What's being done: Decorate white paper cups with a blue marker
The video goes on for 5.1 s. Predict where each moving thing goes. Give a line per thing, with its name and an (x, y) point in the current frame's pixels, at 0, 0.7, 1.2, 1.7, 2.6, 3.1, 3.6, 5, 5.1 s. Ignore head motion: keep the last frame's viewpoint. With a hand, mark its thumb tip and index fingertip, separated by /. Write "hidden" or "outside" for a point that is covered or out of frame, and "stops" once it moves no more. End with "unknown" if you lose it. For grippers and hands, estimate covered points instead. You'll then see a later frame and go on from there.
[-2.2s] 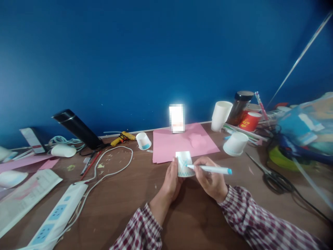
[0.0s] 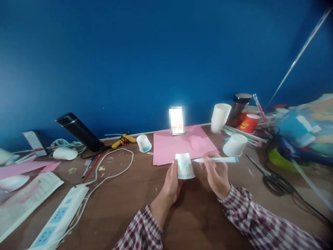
white marker with blue end: (215, 160) (209, 163) stops
left hand: (176, 158)/(185, 159) (175, 159)/(182, 155) (185, 165)/(185, 155) (187, 166)/(186, 158) stops
right hand: (205, 155)/(203, 161) (198, 160)/(195, 155) (200, 158)/(197, 154) (198, 161)/(197, 160) stops

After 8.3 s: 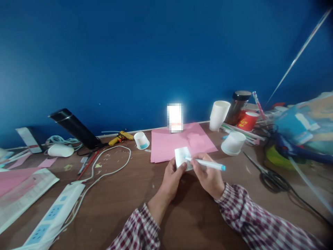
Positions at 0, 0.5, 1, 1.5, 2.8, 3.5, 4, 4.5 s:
white paper cup with blue drawings: (184, 159) (183, 159) (182, 158) (178, 156) (182, 155) (181, 151) (183, 138) (183, 138)
white marker with blue end: (206, 163) (206, 162) (213, 159) (201, 164) (198, 165) (195, 167) (200, 161) (209, 158)
right hand: (193, 159)/(192, 160) (194, 159)/(193, 160) (201, 154)/(198, 152) (190, 160)/(191, 152) (191, 159)/(190, 153) (191, 160)/(187, 156) (195, 156)/(192, 152) (203, 150)/(202, 147)

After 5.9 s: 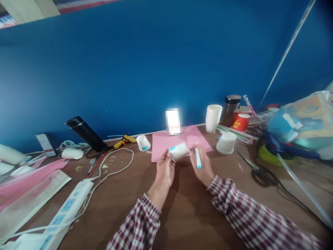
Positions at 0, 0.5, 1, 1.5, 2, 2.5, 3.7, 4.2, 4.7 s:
white paper cup with blue drawings: (179, 152) (181, 152) (176, 152) (178, 148) (178, 149) (178, 149) (172, 150) stops
white marker with blue end: (198, 157) (199, 156) (197, 158) (196, 157) (194, 158) (194, 158) (201, 159) (199, 164) (198, 165)
left hand: (172, 152)/(170, 149) (176, 156)/(175, 153) (175, 157)/(174, 153) (176, 158)/(175, 154) (179, 159)/(173, 152) unknown
right hand: (192, 152)/(191, 148) (191, 151)/(192, 146) (190, 154)/(190, 148) (187, 154)/(189, 148) (184, 156)/(186, 149) (183, 156)/(186, 148) (192, 154)/(189, 150) (188, 160)/(186, 158) (188, 159)/(186, 158)

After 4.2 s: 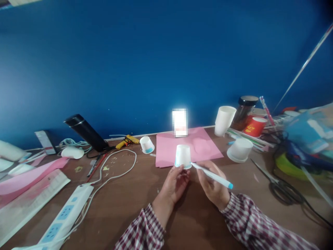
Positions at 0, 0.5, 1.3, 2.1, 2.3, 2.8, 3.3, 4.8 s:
white marker with blue end: (212, 176) (211, 176) (210, 175) (207, 187) (208, 181) (210, 175) (208, 177) (214, 170)
right hand: (200, 169)/(197, 167) (200, 168)/(197, 167) (198, 169)/(196, 168) (195, 178)/(192, 177) (196, 172)/(195, 172) (197, 169)/(196, 168) (196, 170)/(194, 170) (201, 163)/(200, 164)

